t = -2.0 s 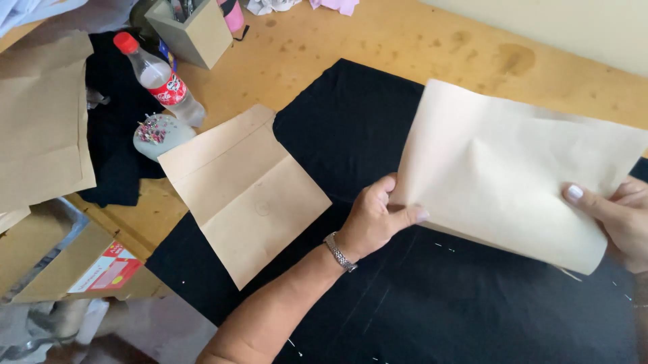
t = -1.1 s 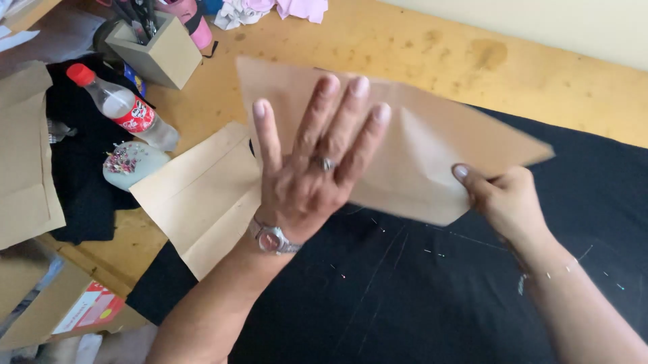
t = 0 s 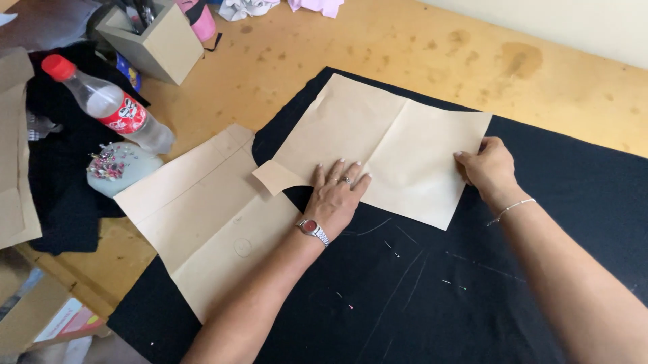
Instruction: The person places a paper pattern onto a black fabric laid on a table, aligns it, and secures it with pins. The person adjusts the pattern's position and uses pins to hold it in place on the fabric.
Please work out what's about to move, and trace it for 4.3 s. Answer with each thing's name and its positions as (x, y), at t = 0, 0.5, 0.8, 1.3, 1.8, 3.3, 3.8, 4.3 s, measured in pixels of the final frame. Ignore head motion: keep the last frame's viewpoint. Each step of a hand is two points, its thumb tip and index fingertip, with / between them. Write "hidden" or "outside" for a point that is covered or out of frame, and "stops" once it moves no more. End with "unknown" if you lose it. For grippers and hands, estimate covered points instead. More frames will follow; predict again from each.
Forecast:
larger tan paper pattern with long curved tab: (383, 147) (379, 137) (383, 133) (374, 140) stops
smaller tan paper pattern with short curved notch: (208, 217) (208, 217) (208, 217) (208, 217) (212, 223) outside (485, 311) (485, 311)
left hand: (350, 193)/(367, 177) (370, 194)/(374, 177) (370, 204)/(379, 182) (140, 247)/(110, 251) (144, 227)/(140, 225) (248, 207)/(247, 186) (273, 191)/(278, 182) (263, 191)/(272, 185)
right hand: (460, 153)/(478, 147) (455, 143)/(474, 135) (447, 154)/(467, 130) (428, 209)/(433, 195) (438, 247)/(443, 230) outside (412, 240)/(431, 227) (301, 107)/(305, 87)

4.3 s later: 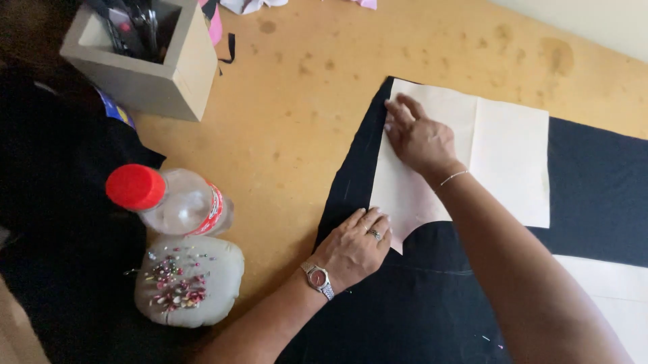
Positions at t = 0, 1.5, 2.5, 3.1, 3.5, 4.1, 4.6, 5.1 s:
larger tan paper pattern with long curved tab: (468, 157) (460, 161) (453, 158) stops
left hand: (379, 240)/(389, 231) (381, 232)/(388, 224) (387, 235)/(395, 227) (396, 240)/(396, 236) (378, 244)/(382, 240) (367, 228)/(368, 229) (419, 217)/(406, 218) (526, 190)/(519, 160)
right hand: (390, 129)/(389, 104) (521, 161)/(549, 165) (436, 135)/(453, 119) (535, 281)/(544, 270) outside outside outside (633, 346)/(632, 326)

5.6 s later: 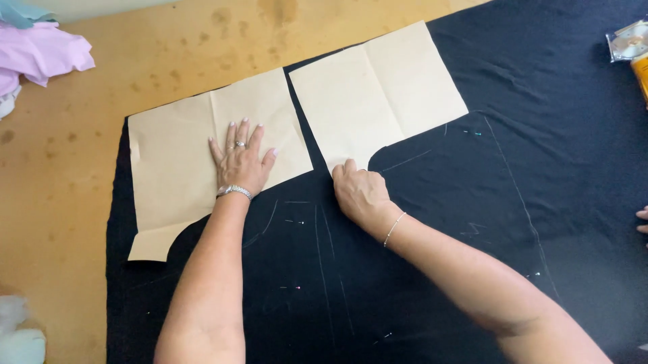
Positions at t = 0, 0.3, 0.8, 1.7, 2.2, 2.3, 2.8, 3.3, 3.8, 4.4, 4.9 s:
smaller tan paper pattern with short curved notch: (375, 91) (375, 91) (375, 91) (375, 91) (375, 91) (375, 91) (375, 91) (375, 91) (367, 95) (440, 61) (447, 60)
right hand: (343, 184)/(347, 179) (341, 178)/(343, 176) (341, 176)/(342, 174) (341, 177)/(342, 177) (341, 179)/(342, 174) (340, 178)/(342, 173) (340, 179)/(342, 170) (359, 150)/(366, 137) (439, 102)/(456, 96) (513, 71)/(520, 73) (516, 70)/(527, 70)

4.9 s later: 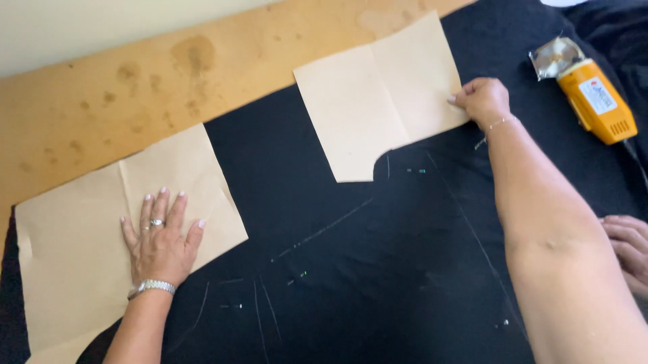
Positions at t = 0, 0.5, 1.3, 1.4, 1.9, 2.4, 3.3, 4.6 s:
smaller tan paper pattern with short curved notch: (380, 96) (381, 98) (317, 132) (309, 136) (298, 143) stops
left hand: (200, 225)/(183, 197) (202, 221)/(183, 197) (198, 224)/(182, 197) (198, 223)/(182, 197) (200, 225)/(181, 198) (201, 224)/(182, 199) (201, 223)/(182, 198) (214, 236)/(183, 201)
right hand: (449, 100)/(459, 99) (453, 101)/(461, 98) (389, 125)/(398, 125) (381, 132)/(392, 135) (376, 139)/(386, 128) (396, 133)/(400, 129) (317, 169)/(323, 138) (292, 200)/(316, 144)

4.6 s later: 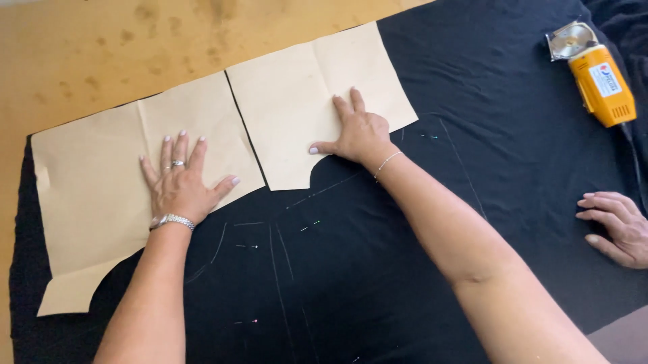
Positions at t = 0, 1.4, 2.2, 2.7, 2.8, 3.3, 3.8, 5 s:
small pink tailor's chalk: hidden hidden (200, 362) (158, 176) (104, 203) hidden hidden outside
left hand: (234, 179)/(203, 143) (104, 332)/(54, 311) (172, 291)/(115, 248) (143, 305)/(108, 258) (144, 305)/(106, 258) (171, 302)/(147, 267) (159, 300)/(114, 256) (135, 297)/(97, 255)
right hand: (311, 150)/(336, 99) (455, 342)/(448, 321) outside/(200, 362) (157, 178)/(155, 174) (106, 205)/(101, 203) outside (27, 290)/(11, 293) outside

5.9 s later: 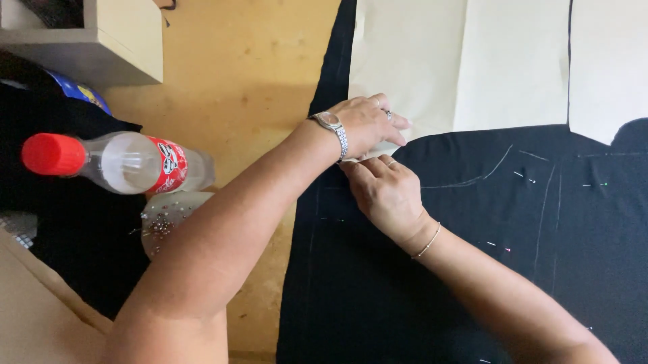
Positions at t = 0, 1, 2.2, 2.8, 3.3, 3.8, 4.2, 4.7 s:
small pink tailor's chalk: hidden (387, 178) hidden (385, 174) (391, 155) (414, 139) (448, 130) (503, 126)
left hand: (393, 161)/(406, 138) (376, 172)/(399, 145) (389, 152)/(390, 146) (376, 172)/(404, 138) (371, 171)/(418, 122) (368, 180)/(420, 115) (367, 175)/(421, 117) (365, 174)/(419, 120)
right hand: (348, 171)/(348, 170) (386, 175)/(387, 175) (361, 170)/(363, 168) (387, 170)/(387, 170) (394, 152)/(393, 150) (423, 136)/(413, 133) (465, 125)/(450, 127) (524, 121)/(513, 124)

